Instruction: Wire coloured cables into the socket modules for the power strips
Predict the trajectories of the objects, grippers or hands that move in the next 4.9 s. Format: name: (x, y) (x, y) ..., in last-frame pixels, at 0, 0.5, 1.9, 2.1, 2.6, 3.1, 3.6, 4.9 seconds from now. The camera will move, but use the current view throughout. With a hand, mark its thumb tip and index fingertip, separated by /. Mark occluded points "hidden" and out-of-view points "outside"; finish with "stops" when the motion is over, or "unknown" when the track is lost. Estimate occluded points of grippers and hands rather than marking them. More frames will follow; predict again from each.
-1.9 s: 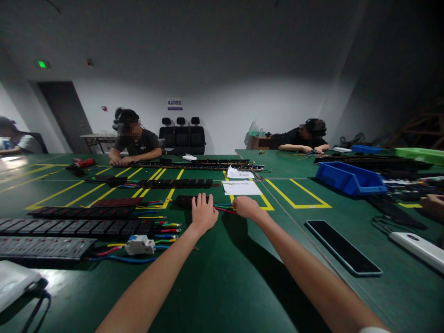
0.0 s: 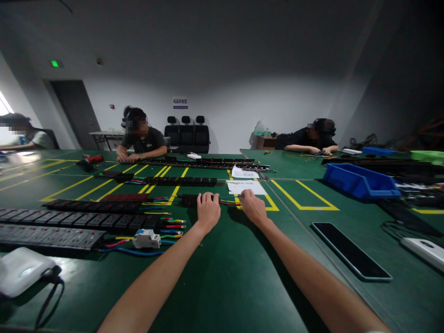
right hand: (240, 197)/(243, 196) (241, 203)/(242, 200) (241, 196)/(246, 205) (241, 191)/(244, 198) (240, 195)/(244, 201) (241, 191)/(243, 197) (239, 190)/(243, 194) (237, 195)/(240, 184)

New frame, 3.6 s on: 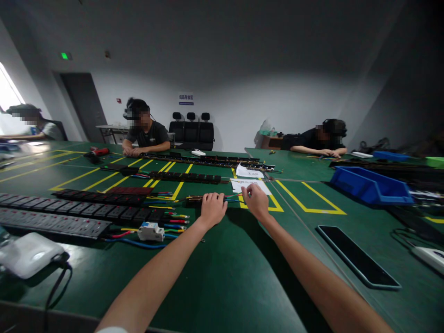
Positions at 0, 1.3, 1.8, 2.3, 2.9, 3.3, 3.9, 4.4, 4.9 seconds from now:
right hand: (244, 188)/(247, 193) (241, 193)/(244, 182) (254, 191)/(249, 197) (244, 189)/(247, 202) (245, 189)/(245, 200) (240, 183)/(244, 192) (248, 191)/(248, 198) (245, 191)/(245, 198) (240, 199)/(252, 206)

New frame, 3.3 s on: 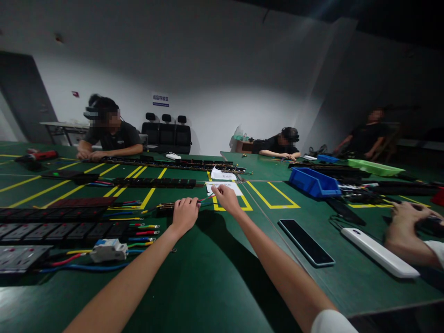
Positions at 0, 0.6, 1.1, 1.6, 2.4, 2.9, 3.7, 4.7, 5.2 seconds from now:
right hand: (213, 187)/(217, 196) (221, 195)/(221, 202) (219, 195)/(219, 202) (214, 203)/(225, 209) (217, 190)/(220, 200) (219, 197)/(222, 203) stops

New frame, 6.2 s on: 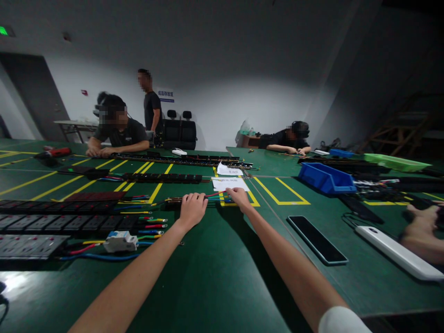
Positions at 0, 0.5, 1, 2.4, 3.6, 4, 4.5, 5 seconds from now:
right hand: (228, 189)/(228, 196) (228, 192)/(228, 197) (224, 193)/(225, 195) (226, 193)/(229, 199) (228, 200)/(228, 196) stops

